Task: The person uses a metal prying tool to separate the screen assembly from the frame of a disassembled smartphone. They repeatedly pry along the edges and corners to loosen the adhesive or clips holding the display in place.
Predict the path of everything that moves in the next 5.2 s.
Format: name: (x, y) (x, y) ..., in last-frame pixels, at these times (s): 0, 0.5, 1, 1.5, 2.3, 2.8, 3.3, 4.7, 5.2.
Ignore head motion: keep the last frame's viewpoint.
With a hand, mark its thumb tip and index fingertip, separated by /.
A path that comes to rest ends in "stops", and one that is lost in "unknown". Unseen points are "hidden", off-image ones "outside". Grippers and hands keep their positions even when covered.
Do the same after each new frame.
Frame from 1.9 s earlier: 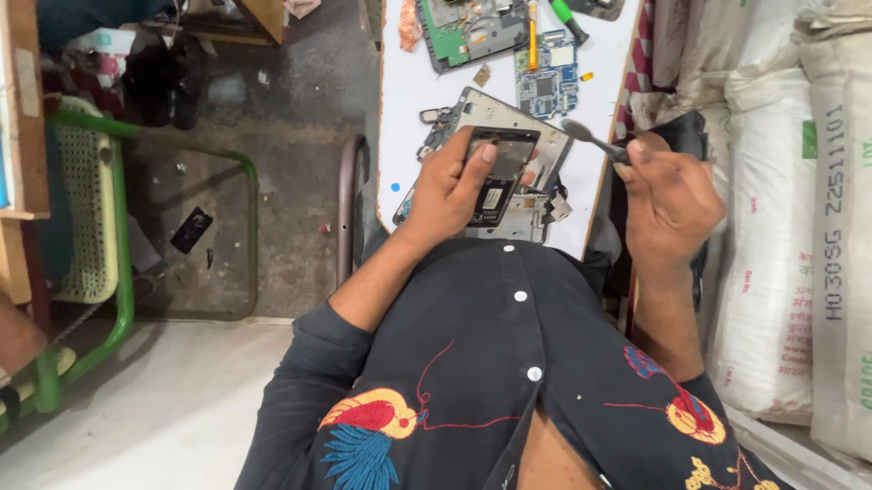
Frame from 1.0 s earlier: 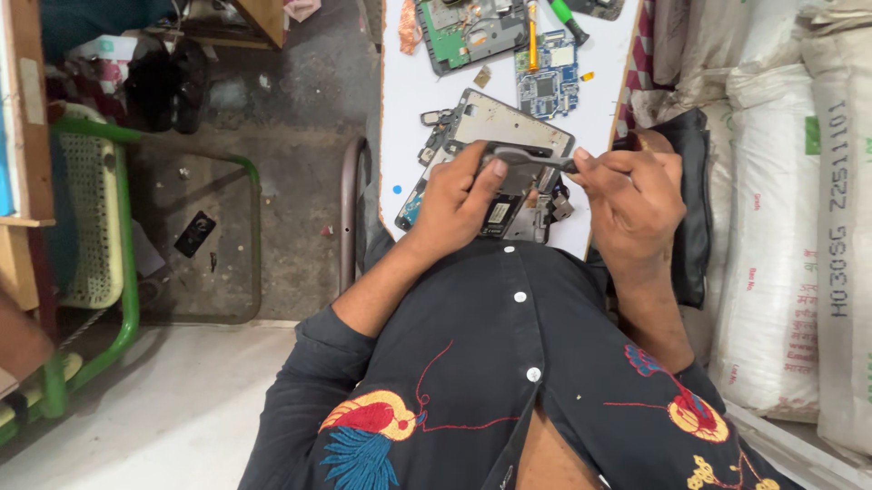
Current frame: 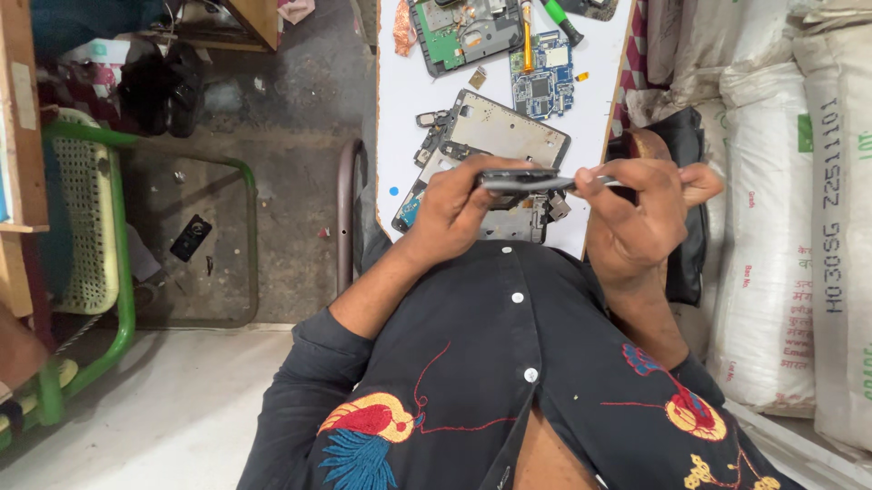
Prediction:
black opened smartphone frame: (518, 181) (516, 174) (527, 189) (528, 191) (522, 181) (515, 174) (512, 170) (504, 172) (500, 169)
gray toothbrush-like tool: (564, 182) (605, 180) (572, 191) (580, 196) (579, 186) (592, 177) (588, 176) (558, 162) (583, 162)
left hand: (498, 182)/(521, 163) (501, 182)/(522, 164) (511, 195)/(537, 179) (521, 196)/(538, 180) (506, 183)/(530, 170) (503, 175)/(524, 158) (498, 171)/(519, 156) (494, 162)/(504, 150) (490, 161)/(503, 147)
right hand: (592, 176)/(574, 179) (642, 174)/(619, 181) (594, 186)/(583, 196) (618, 187)/(599, 198) (597, 177)/(592, 181) (615, 166)/(611, 169) (619, 168)/(608, 169) (581, 160)/(575, 156) (604, 156)/(598, 155)

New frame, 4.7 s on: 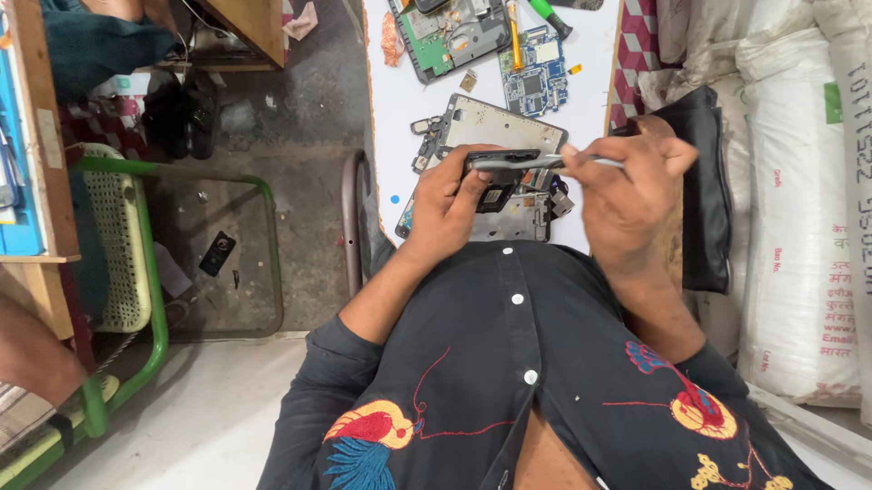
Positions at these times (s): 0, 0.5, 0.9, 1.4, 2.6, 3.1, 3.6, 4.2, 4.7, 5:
black opened smartphone frame: (499, 174) (494, 172) (492, 171) (492, 167) (492, 185) (488, 182) (504, 191) (482, 186) (501, 192) (503, 185)
gray toothbrush-like tool: (550, 161) (577, 158) (566, 156) (573, 151) (531, 156) (532, 150) (542, 156) (548, 152) (549, 157) (557, 157)
left hand: (487, 165)/(497, 152) (483, 165)/(496, 150) (479, 165)/(493, 149) (479, 163)/(490, 146) (478, 165)/(485, 155) (473, 158)/(487, 152) (489, 165)/(490, 163) (473, 161)/(477, 161) (490, 177)/(497, 164) (496, 168)/(501, 160)
right hand: (574, 156)/(567, 153) (598, 150)/(589, 150) (594, 147)/(584, 144) (586, 141)/(584, 145) (556, 158)/(547, 149) (558, 154)/(550, 144) (561, 156)/(556, 147) (570, 159)/(567, 148) (569, 162)/(566, 158) (572, 162)/(575, 162)

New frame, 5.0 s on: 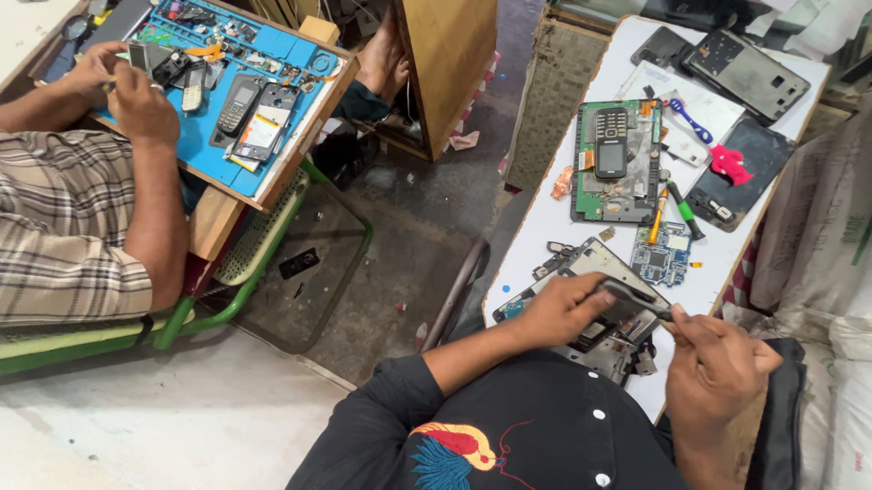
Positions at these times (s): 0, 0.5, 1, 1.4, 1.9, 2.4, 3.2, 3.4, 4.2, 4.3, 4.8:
black opened smartphone frame: (609, 312) (607, 307) (605, 305) (614, 309) (612, 300) (607, 304) (593, 302) (604, 297) (612, 296) (606, 289) (575, 276)
gray toothbrush-like tool: (662, 312) (670, 307) (669, 305) (669, 308) (676, 304) (669, 302) (663, 297) (651, 293) (645, 292) (659, 289) (756, 327)
left hand: (611, 296)/(614, 293) (612, 291)/(618, 286) (605, 287)/(610, 283) (615, 290)/(621, 282) (610, 288)/(617, 278) (608, 287)/(614, 279) (607, 287)/(603, 281) (599, 276)/(608, 269) (606, 280)/(617, 272) (600, 270)/(610, 263) (569, 242)/(593, 242)
right hand: (674, 322)/(678, 322) (689, 324)/(688, 317) (689, 321)/(691, 315) (687, 324)/(687, 319) (698, 326)/(694, 319) (694, 321)/(689, 310) (674, 301)/(676, 310) (669, 298)/(673, 293) (664, 301)/(663, 297) (685, 300)/(679, 300) (747, 338)/(763, 331)

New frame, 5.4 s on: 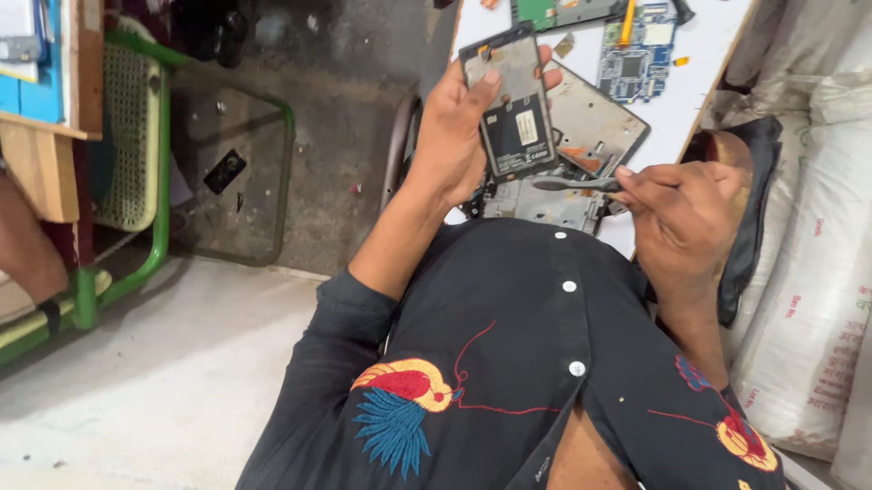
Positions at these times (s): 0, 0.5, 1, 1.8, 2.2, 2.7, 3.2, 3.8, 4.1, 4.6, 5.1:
black opened smartphone frame: (508, 106) (512, 100) (510, 98) (511, 101) (509, 105) (481, 87) (479, 87) (487, 110) (500, 124) (533, 144) (530, 151)
gray toothbrush-like tool: (609, 184) (622, 162) (655, 154) (599, 156) (602, 157) (614, 187) (602, 176) (605, 179) (601, 180) (607, 154) (609, 150)
left hand: (492, 71)/(516, 44) (503, 61)/(526, 42) (499, 64)/(521, 42) (497, 65)/(520, 42) (493, 68)/(514, 46) (458, 49)/(482, 23) (453, 51)/(476, 29) (465, 71)/(487, 48) (482, 89)/(510, 58) (525, 115)/(558, 84) (524, 116)/(555, 90)
right hand: (611, 181)/(619, 171) (638, 158)/(633, 156) (690, 163)/(671, 154) (631, 173)/(617, 150) (625, 170)/(616, 148) (636, 192)/(627, 181) (627, 185)/(615, 169) (622, 184)/(613, 171) (617, 202)/(614, 171) (621, 184)/(623, 147) (625, 182)/(628, 150)

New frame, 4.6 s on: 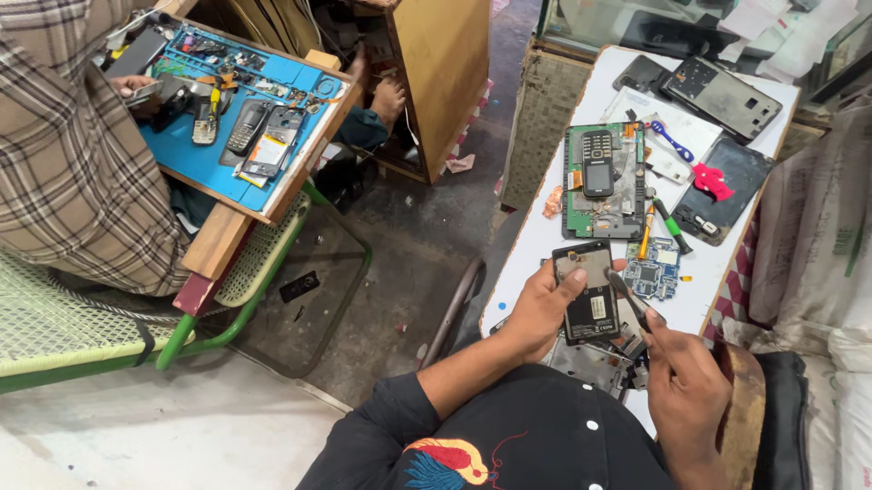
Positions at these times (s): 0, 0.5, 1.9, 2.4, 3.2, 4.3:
black opened smartphone frame: (586, 291) (583, 295) (576, 292) (573, 292) (577, 293) (570, 268)
gray toothbrush-like tool: (639, 313) (641, 311) (636, 311) (631, 314) (635, 317) (630, 334)
left hand: (583, 269)/(607, 258) (583, 269)/(604, 261) (574, 266)/(595, 256) (574, 269)/(592, 262) (575, 273)/(592, 260) (574, 278)/(582, 228)
right hand: (650, 339)/(652, 310) (653, 337)/(655, 313) (641, 335)/(646, 312) (639, 338)/(646, 312) (641, 340)/(647, 313) (639, 354)/(640, 327)

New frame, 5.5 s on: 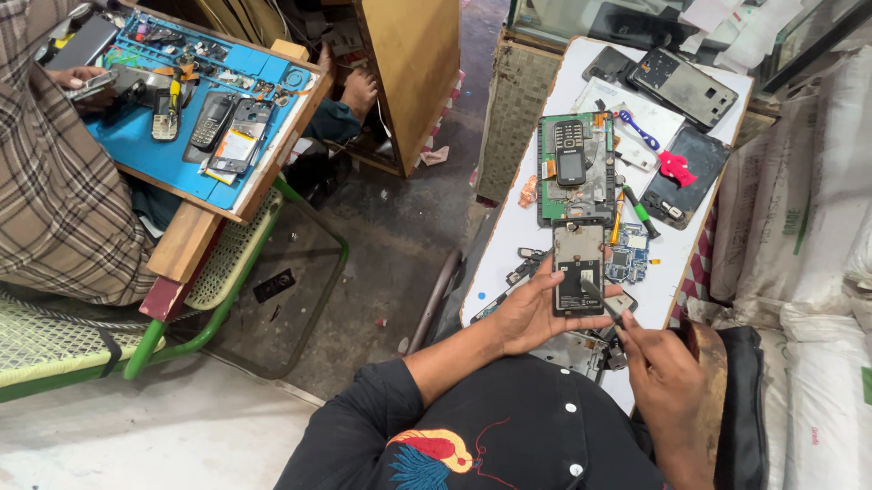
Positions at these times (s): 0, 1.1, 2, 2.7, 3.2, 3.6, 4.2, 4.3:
black opened smartphone frame: (578, 268) (564, 255) stops
gray toothbrush-like tool: (616, 318) (617, 318) (611, 335) (595, 327) (628, 312) (601, 331) (599, 330) (627, 317)
right hand: (624, 337)/(626, 315) (623, 335)/(627, 323) (618, 332)/(618, 324) (600, 337)/(607, 325) (629, 326)/(639, 309) (605, 336)/(611, 319) (606, 337)/(613, 322) (627, 325)/(633, 316)

